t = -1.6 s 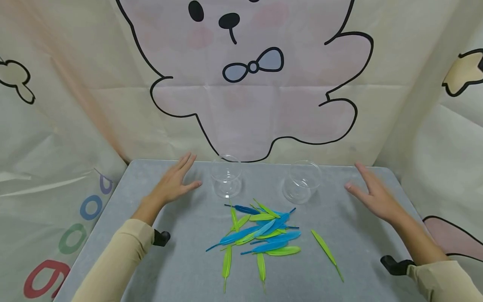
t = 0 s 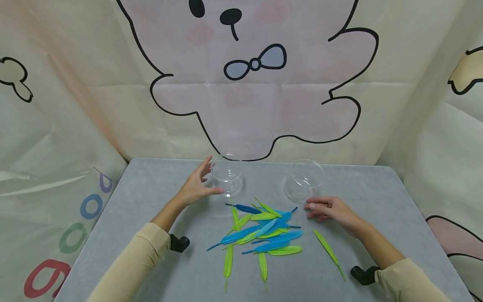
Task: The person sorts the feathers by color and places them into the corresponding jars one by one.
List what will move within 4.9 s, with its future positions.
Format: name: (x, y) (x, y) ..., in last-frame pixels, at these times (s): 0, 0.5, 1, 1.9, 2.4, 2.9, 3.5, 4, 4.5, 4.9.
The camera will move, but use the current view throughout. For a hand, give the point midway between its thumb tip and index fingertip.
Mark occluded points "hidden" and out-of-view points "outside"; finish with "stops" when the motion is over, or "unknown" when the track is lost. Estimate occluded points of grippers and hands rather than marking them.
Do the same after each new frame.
blue feather with dark quill: (281, 220) (281, 220) (281, 220) (282, 220) (282, 221) (278, 218) (276, 208) (269, 185) (260, 168) (252, 158)
right hand: (313, 205) (303, 207) (299, 207) (298, 210) (298, 211) (299, 205) (297, 194) (292, 172) (283, 153) (274, 144)

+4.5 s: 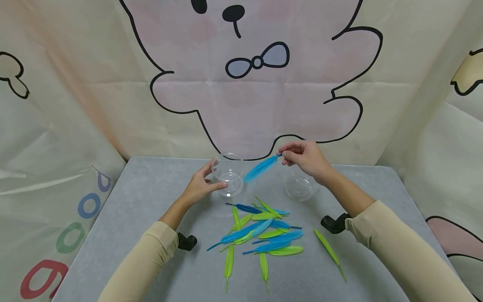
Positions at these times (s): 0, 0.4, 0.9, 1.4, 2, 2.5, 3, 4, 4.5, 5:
blue feather with dark quill: (262, 168) (254, 158) (241, 161) (234, 167) (236, 179) (231, 177) stops
right hand: (285, 153) (276, 143) (261, 145) (250, 154) (243, 160) (250, 158) (262, 180) (274, 213) (272, 218) (271, 224)

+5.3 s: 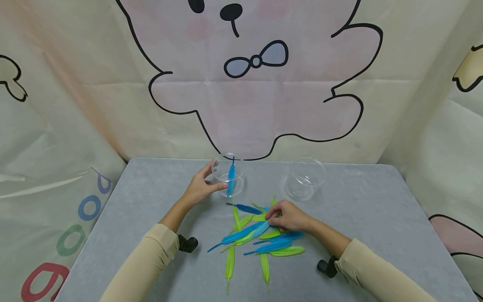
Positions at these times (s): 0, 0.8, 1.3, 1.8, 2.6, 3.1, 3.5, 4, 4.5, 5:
small light blue feather: (260, 229) (260, 226) (260, 213) (260, 186) (251, 158) (242, 159) (238, 164) (238, 174) stops
right hand: (272, 224) (270, 219) (271, 206) (271, 179) (263, 152) (253, 153) (247, 157) (249, 161) (261, 177) (280, 204)

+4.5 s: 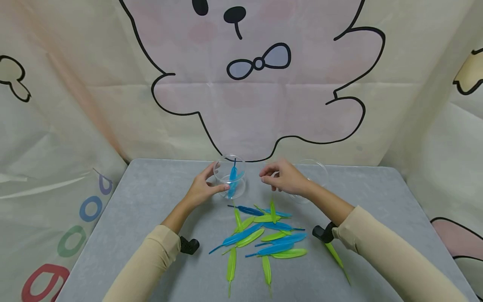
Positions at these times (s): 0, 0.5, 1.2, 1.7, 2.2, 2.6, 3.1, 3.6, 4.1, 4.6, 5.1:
bright blue feather: (278, 226) (278, 226) (278, 226) (279, 226) (279, 225) (277, 222) (274, 215) (269, 204) (258, 181) (245, 168) (235, 165)
right hand: (264, 179) (283, 207) (300, 226) (299, 230) (299, 230) (298, 225) (297, 214) (292, 202) (282, 178) (267, 164) (256, 160)

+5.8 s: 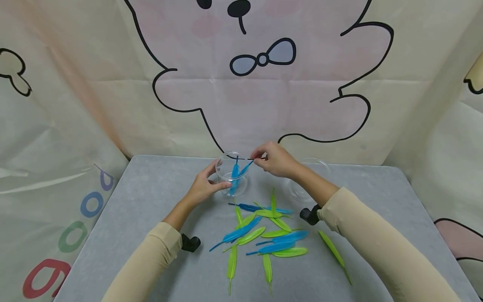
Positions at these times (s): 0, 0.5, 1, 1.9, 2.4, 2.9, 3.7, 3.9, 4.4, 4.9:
slim light blue feather: (281, 211) (281, 211) (281, 211) (281, 211) (280, 210) (276, 206) (277, 202) (274, 198) (268, 174) (256, 166)
right hand: (255, 161) (263, 168) (276, 195) (290, 213) (290, 213) (290, 210) (290, 206) (289, 200) (284, 177) (268, 164)

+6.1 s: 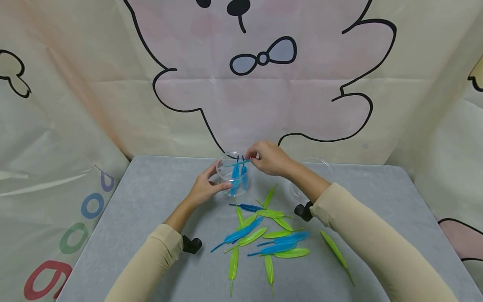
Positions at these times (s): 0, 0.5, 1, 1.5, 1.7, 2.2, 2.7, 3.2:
slim light blue feather: (238, 164) (241, 171) (241, 180) stops
right hand: (251, 161) (247, 163) (261, 167) (259, 192) (256, 199) (254, 208) stops

